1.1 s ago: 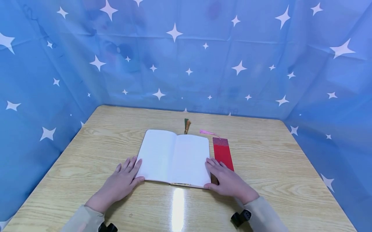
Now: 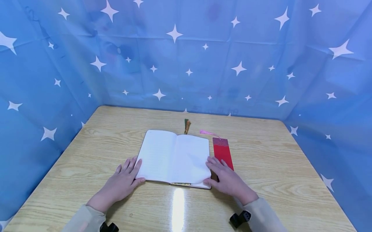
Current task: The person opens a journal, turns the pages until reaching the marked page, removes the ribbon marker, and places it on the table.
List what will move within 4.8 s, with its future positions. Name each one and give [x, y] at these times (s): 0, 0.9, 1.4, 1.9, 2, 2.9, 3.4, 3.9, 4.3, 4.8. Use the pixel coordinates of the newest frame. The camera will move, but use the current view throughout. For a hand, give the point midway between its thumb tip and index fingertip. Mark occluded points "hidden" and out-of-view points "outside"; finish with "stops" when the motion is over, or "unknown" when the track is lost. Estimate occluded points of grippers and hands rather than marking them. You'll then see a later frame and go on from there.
right hand: [209, 173] [204, 164] [194, 160] [187, 158] [185, 158] unknown

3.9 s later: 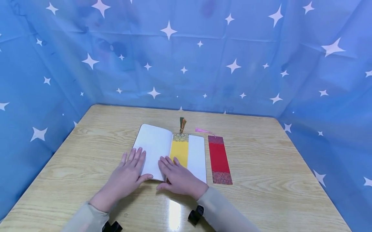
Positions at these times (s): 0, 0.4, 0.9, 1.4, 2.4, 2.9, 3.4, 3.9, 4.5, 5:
yellow bookmark with green tassel: [180, 155] [180, 155] [180, 155] [180, 155] [178, 158] [182, 158] [190, 157] [199, 157] [209, 154] [223, 154]
right hand: [162, 174] [162, 171] [177, 155] [191, 145] [191, 151] [193, 146] [200, 146] [210, 144] [220, 143] [232, 143]

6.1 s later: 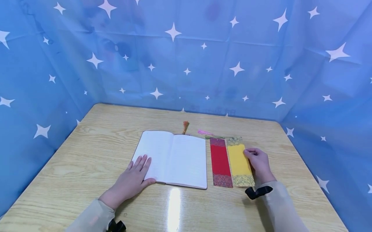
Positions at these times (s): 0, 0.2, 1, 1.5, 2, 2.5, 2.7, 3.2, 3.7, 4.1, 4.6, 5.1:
right hand: [249, 151] [251, 153] [235, 154] [218, 161] [205, 172] [202, 181] [202, 181] [202, 178] [201, 178] [199, 177] [194, 177] [191, 171]

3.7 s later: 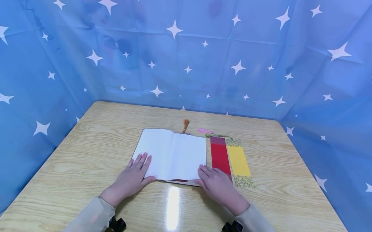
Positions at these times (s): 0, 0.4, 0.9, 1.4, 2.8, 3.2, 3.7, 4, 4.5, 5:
right hand: [201, 177] [200, 176] [195, 176] [192, 169] [176, 163] [173, 166] [166, 176] [165, 178] [164, 176] [166, 175]

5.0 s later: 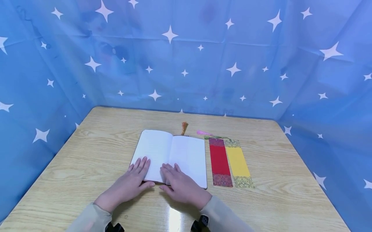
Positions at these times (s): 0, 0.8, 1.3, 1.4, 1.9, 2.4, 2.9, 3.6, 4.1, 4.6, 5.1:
right hand: [165, 177] [186, 173] [201, 172] [203, 173] [204, 174] [204, 170] [204, 165] [200, 160] [191, 156] [179, 156] [167, 165]

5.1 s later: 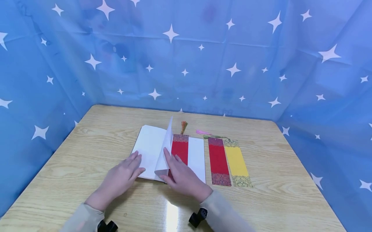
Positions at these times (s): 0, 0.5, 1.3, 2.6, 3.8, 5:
left hand: [147, 163] [136, 152] [150, 166] unknown
right hand: [167, 163] [165, 168] [160, 181] [183, 155] [189, 153] [197, 148]

